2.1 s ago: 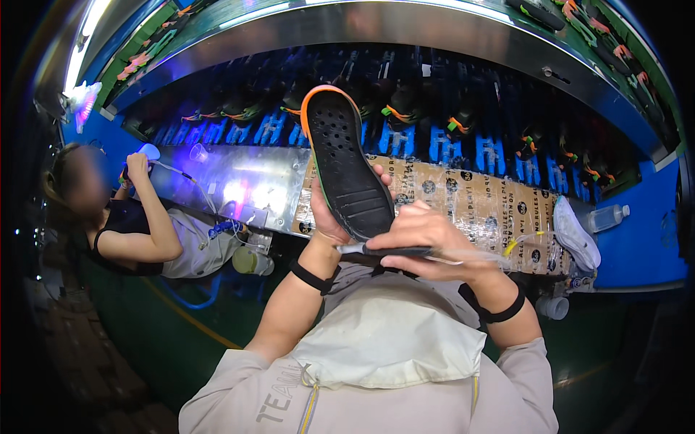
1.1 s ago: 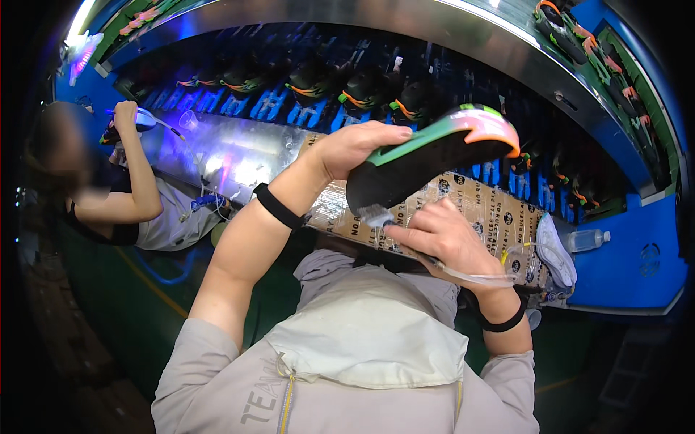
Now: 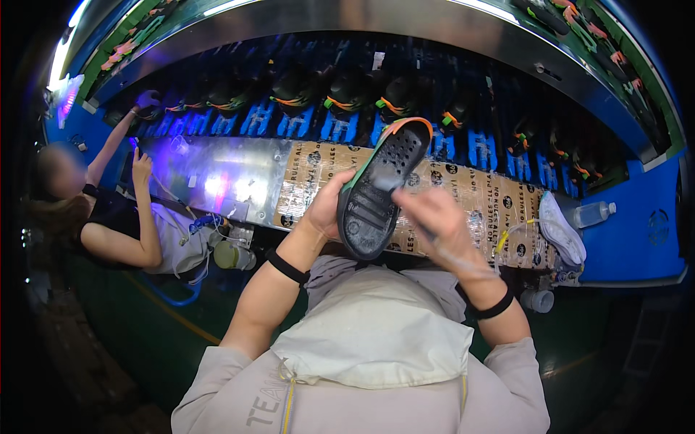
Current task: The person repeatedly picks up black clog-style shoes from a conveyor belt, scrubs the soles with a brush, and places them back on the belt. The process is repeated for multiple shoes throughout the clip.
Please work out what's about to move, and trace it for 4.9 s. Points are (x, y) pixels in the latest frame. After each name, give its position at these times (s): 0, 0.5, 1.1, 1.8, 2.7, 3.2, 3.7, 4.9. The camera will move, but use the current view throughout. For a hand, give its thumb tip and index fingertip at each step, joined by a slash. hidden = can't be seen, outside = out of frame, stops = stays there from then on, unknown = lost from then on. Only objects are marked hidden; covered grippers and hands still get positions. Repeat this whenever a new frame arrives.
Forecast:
black brush with tube: (415, 215) (390, 250) (443, 192) (462, 196) (462, 201) (456, 203) (456, 198) (406, 180)
black sole with orange heel: (382, 189) (374, 182) (350, 168) outside stops
left hand: (351, 171)/(392, 180) (349, 172)/(390, 179) (318, 168)/(361, 162) outside/(494, 21) (132, 48)/(127, 47) unknown
right hand: (407, 216)/(400, 196) (391, 254)/(379, 235) (435, 202)/(434, 180) (459, 199)/(462, 185) (455, 204)/(462, 187) (450, 211)/(459, 193) (449, 204)/(456, 186) (392, 181)/(388, 169)

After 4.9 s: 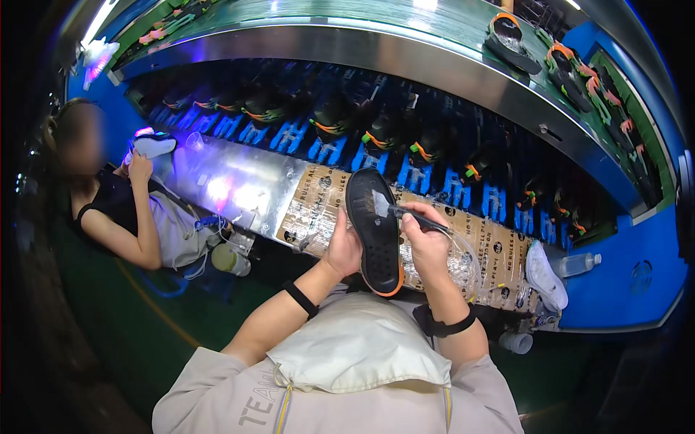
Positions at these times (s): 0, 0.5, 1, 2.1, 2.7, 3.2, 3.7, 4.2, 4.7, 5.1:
black brush with tube: (415, 217) (398, 231) (398, 222) (373, 247) (392, 251) (401, 247) (450, 228) (413, 201) (380, 221) (401, 190)
black sole with orange heel: (376, 231) (380, 230) (383, 239) (331, 181) (395, 166) (420, 198) (335, 202) (366, 224) (368, 215) (370, 218)
left hand: (337, 205)/(383, 205) (348, 203)/(388, 202) (351, 210)/(388, 209) (295, 160)/(360, 165) (364, 121)/(404, 144) (447, 163)/(423, 190) (284, 169)/(334, 184) (342, 221)/(380, 228) (343, 218)/(377, 218) (342, 213)/(382, 211)
right hand: (403, 216)/(401, 205) (391, 235)/(392, 223) (390, 225)/(391, 206) (371, 259)/(366, 240) (385, 259)/(377, 239) (392, 261)/(377, 243) (438, 231)/(437, 219) (403, 199)/(402, 195) (373, 223)/(374, 210) (386, 197)/(390, 183)

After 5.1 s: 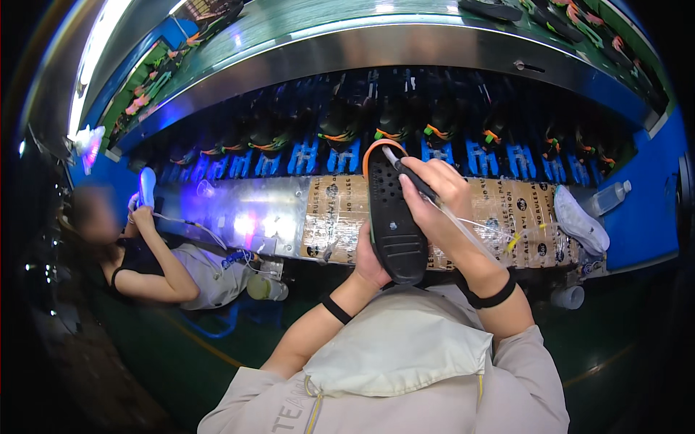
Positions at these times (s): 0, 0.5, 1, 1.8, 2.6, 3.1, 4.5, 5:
black brush with tube: (413, 178) (393, 214) (396, 235) (403, 259) (412, 256) (455, 176) (472, 213) (470, 213)
black sole with orange heel: (394, 213) (382, 206) (370, 194) (356, 160) (424, 179) (400, 202) (441, 54) outside
left hand: (366, 215)/(404, 202) (356, 212)/(396, 198) (339, 209)/(380, 190) (314, 171)/(378, 161) (390, 156)/(408, 174) (365, 193)/(405, 197) (365, 36)/(437, 30) (255, 23)/(256, 19)
right hand: (401, 188)/(400, 174) (390, 211)/(385, 195) (390, 242)/(380, 226) (403, 271)/(385, 255) (413, 266)/(394, 255) (443, 186)/(440, 166) (467, 215)/(467, 201) (466, 216)/(466, 201)

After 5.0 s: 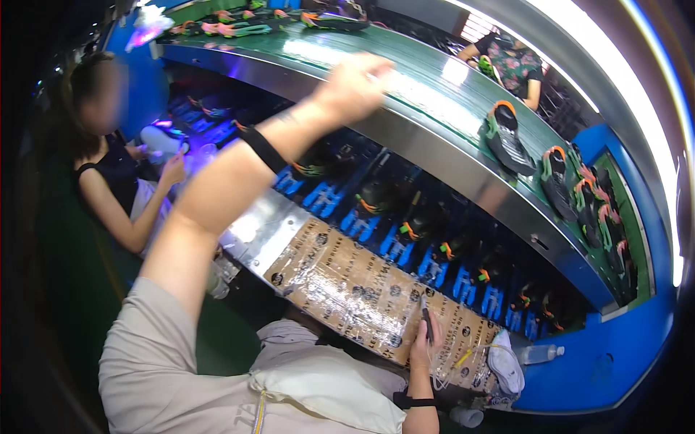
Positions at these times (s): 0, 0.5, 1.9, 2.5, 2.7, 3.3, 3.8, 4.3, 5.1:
black brush with tube: (428, 322) (430, 333) (439, 318) (401, 290) (400, 286) (378, 324) (385, 302) (359, 326) (362, 339)
black sole with orange heel: hidden hidden (295, 166) (363, 302) (363, 303) (357, 290) (354, 302) (344, 278) (339, 227)
left hand: (390, 73)/(390, 67) (239, 37)/(236, 23) (289, 154)/(314, 154) (335, 264)/(377, 276) (338, 267)/(378, 279) (335, 256)/(374, 265) (331, 261)/(372, 271) (319, 241)/(371, 256) (293, 194)/(377, 214)
right hand: (424, 323)/(430, 312) (425, 333)/(432, 324) (431, 316)/(432, 309) (392, 289)/(393, 278) (389, 284)/(391, 274) (373, 325)/(374, 312) (373, 309)/(373, 293) (355, 326)/(356, 312) (352, 340)/(349, 322)

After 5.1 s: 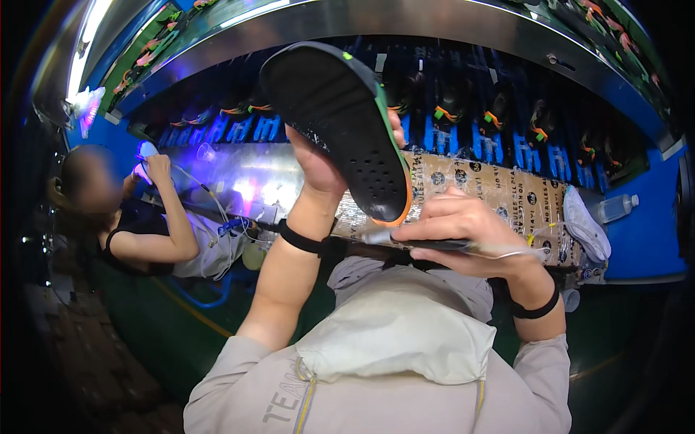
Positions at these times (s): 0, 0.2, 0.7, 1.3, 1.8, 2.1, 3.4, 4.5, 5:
black brush with tube: (424, 243) (418, 218) (427, 204) (477, 189) (428, 175) (395, 172) (381, 188) (388, 214) (399, 236)
black sole with orange heel: (342, 128) (364, 114) (451, 144) (353, 196) (371, 201) (393, 196) (360, 180) (330, 119) (409, 125)
left hand: (276, 121)/(377, 97) (287, 98)/(394, 80) (449, 91)/(450, 140) (295, 161)/(343, 169) (349, 199)/(381, 191) (360, 192)/(390, 182) (333, 178)/(374, 163) (276, 127)/(353, 109) (341, 104)/(388, 110)
right hand: (413, 250)/(400, 228) (411, 234)/(399, 213) (422, 226)/(401, 208) (467, 193)/(462, 181) (413, 176)/(412, 170) (387, 176)/(387, 162) (369, 203)/(360, 184) (378, 248)/(362, 227) (397, 247)/(373, 225)

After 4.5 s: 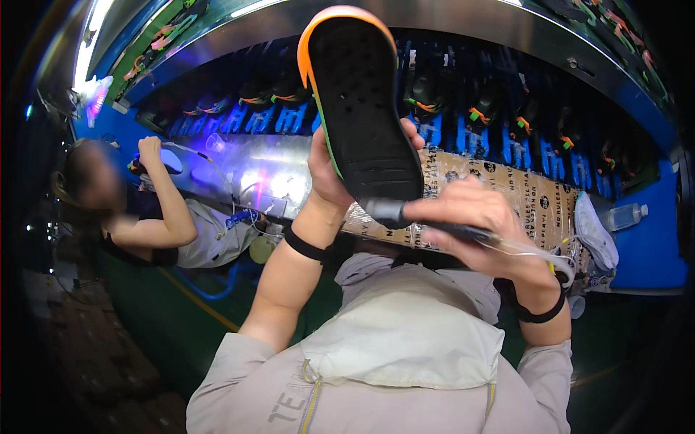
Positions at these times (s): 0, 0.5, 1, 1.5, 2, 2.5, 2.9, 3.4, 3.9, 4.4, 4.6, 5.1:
black brush with tube: (434, 222) (443, 245) (448, 252) (453, 241) (444, 224) (428, 235) (436, 235) (494, 197) (485, 194) stops
black sole with orange heel: (361, 114) (441, 125) (454, 161) (437, 163) (423, 172) (411, 174) (405, 172) (371, 185) outside outside outside outside
left hand: (312, 122)/(396, 107) (384, 101)/(430, 111) (442, 119)/(449, 142) (419, 123)/(430, 139) (395, 148)/(425, 157) (388, 156)/(428, 163) (380, 156)/(422, 161) (343, 189)/(383, 181) outside (593, 28)/outside (570, 9)/outside outside
right hand: (422, 257)/(408, 235) (438, 255)/(418, 233) (442, 252)/(421, 233) (452, 244)/(435, 226) (445, 227)/(433, 206) (425, 242)/(413, 216) (433, 242)/(422, 220) (489, 197)/(495, 183) (481, 196)/(485, 182) (476, 195)/(479, 182) stops

